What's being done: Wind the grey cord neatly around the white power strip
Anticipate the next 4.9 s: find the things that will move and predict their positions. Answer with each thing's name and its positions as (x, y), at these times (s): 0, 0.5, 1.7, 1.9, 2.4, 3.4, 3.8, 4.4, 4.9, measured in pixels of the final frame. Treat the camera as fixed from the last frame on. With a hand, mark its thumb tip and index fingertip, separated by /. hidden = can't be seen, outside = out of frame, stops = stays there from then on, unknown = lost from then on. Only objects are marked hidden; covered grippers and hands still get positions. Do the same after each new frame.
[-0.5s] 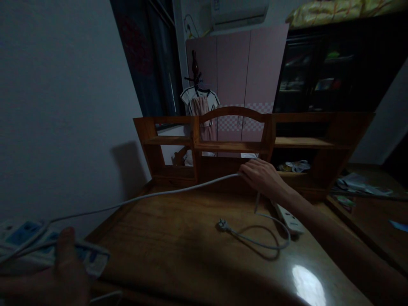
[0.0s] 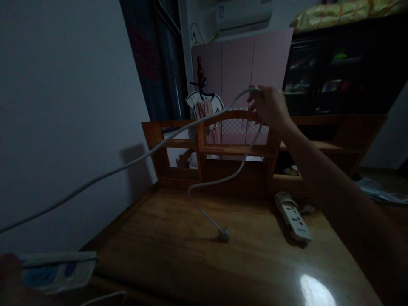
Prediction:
white power strip with blue sockets: hidden (134, 248) (188, 252) (187, 249) (189, 248) (211, 254) (230, 265) (203, 225) (183, 235)
grey power cord with plug: (191, 126) (218, 186) (227, 208) (232, 206) (237, 207) (227, 196) (234, 236) (232, 220) (207, 200)
right hand: (255, 87)/(250, 99) (242, 163)/(244, 171) (243, 208)/(233, 202) (258, 220)/(241, 209) (213, 228)/(205, 205) (221, 249)/(224, 234) (237, 250)/(229, 233) (214, 207)/(215, 213) (214, 204)/(219, 207)

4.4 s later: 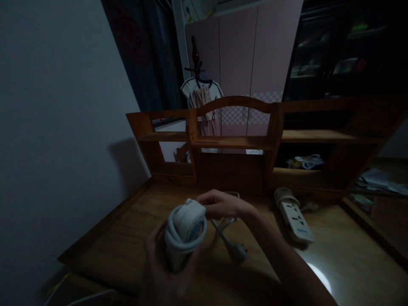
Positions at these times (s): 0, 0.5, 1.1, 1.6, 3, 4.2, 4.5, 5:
white power strip with blue sockets: (183, 235) (162, 244) (177, 222) (188, 219) (211, 253) (173, 231) (176, 237) (184, 234)
grey power cord with plug: (218, 228) (192, 203) (197, 230) (206, 260) (215, 242) (196, 205) (197, 210) (200, 213)
left hand: (196, 241)/(165, 218) (172, 219)/(166, 214) (186, 215)/(176, 203) (197, 224)/(189, 203) (218, 264)/(195, 224) (178, 214)/(170, 210) (180, 216)/(179, 215) (192, 216)/(185, 213)
right hand: (197, 214)/(200, 218) (199, 208)/(206, 211) (202, 217)/(199, 222) (199, 221)/(200, 225) (208, 225)/(202, 222) (211, 203)/(209, 205) (211, 208)/(213, 213) (203, 215)/(211, 204)

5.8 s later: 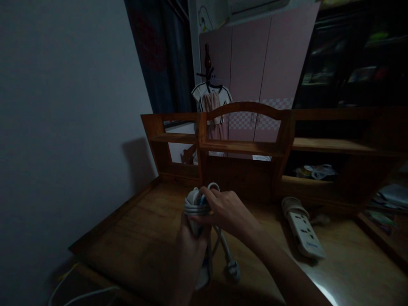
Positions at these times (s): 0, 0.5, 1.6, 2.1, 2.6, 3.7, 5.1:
white power strip with blue sockets: (198, 229) (198, 231) (188, 240) (204, 239) (206, 240) (206, 236) (184, 230)
grey power cord with plug: (196, 208) (199, 202) (191, 201) (204, 210) (205, 209) (208, 207) (188, 196)
left hand: (209, 221)/(198, 210) (207, 216)/(196, 203) (192, 217)/(190, 213) (212, 226)/(197, 210) (216, 224)/(186, 204) (218, 225)/(189, 203) (184, 212)/(191, 209)
right hand: (194, 214)/(203, 196) (197, 208)/(204, 189) (221, 222)/(213, 192) (198, 227)/(191, 192) (198, 232)/(192, 199) (199, 216)/(193, 195) (203, 204)/(207, 210)

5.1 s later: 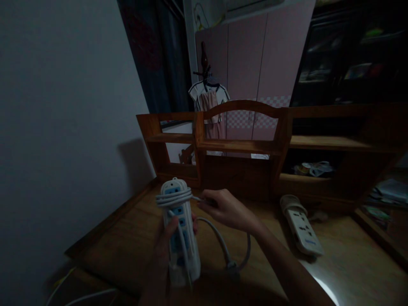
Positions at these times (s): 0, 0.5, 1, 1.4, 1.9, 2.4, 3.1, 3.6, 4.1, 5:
white power strip with blue sockets: (180, 232) (175, 221) (193, 216) (212, 254) (209, 246) (182, 230) (171, 229) (156, 224) (217, 251) (176, 225)
grey power cord with plug: (185, 197) (185, 197) (197, 202) (224, 246) (210, 243) (183, 230) (170, 202) (159, 206) (263, 274) (177, 224)
left hand: (180, 213)/(188, 210) (181, 210)/(165, 197) (196, 220)/(196, 206) (204, 261)/(215, 240) (209, 256)/(184, 218) (193, 234)/(175, 213) (176, 213)/(170, 212) (167, 212)/(158, 223) (224, 258)/(224, 248) (194, 225)/(185, 218)
right hand: (200, 205)/(204, 210) (211, 197)/(212, 200) (210, 216)/(210, 223) (216, 236)/(219, 220) (207, 212)/(211, 218) (199, 205)/(200, 216) (204, 207)/(208, 208) (202, 220)/(198, 220) (203, 228)/(199, 228) (207, 208)/(215, 215)

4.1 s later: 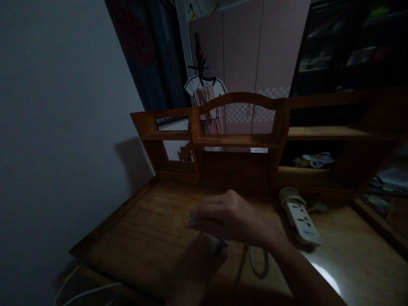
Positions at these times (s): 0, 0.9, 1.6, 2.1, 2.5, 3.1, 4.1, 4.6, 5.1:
white power strip with blue sockets: (215, 245) (173, 222) (184, 235) (182, 231) (185, 226) (189, 218) (205, 249) (215, 270) (176, 229)
grey power cord with plug: (256, 268) (173, 221) (181, 208) (180, 201) (186, 202) (187, 197) (206, 222) (224, 265) (174, 233)
left hand: (222, 252)/(222, 242) (190, 221)/(182, 215) (194, 217)/(189, 218) (193, 212)/(188, 217) unknown
right hand: (197, 225)/(193, 224) (203, 204)/(212, 210) (187, 216)/(208, 210) (191, 208)/(208, 209) (187, 214)/(208, 207) (185, 213)/(207, 210) (205, 220)/(207, 220) (210, 217)/(212, 217) (193, 214)/(204, 223)

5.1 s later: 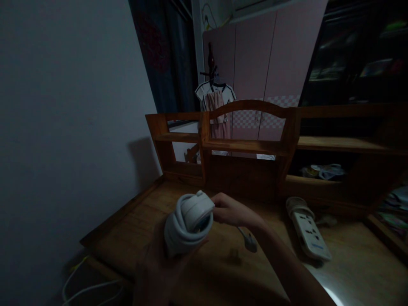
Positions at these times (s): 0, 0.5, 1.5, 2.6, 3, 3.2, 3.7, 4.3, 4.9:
white power strip with blue sockets: (186, 228) (167, 221) (212, 220) (224, 265) (190, 225) (191, 225) (197, 224) (187, 220) (215, 231)
grey power cord with plug: (184, 231) (165, 212) (214, 207) (230, 266) (185, 215) (185, 207) (188, 200) (176, 198) (210, 208)
left hand: (199, 238)/(176, 217) (183, 217)/(176, 216) (223, 236)/(218, 225) (208, 256)/(218, 227) (203, 220)/(197, 215) (198, 213)/(197, 211) (199, 205)/(202, 210) (188, 203)/(193, 205) (210, 214)/(214, 213)
right hand: (202, 214)/(212, 224) (201, 210)/(209, 222) (212, 229)/(215, 232) (230, 231)/(223, 222) (215, 212)/(212, 204) (212, 217)/(209, 205) (209, 218)/(206, 200) (186, 215)/(183, 200) (217, 221)/(214, 212)

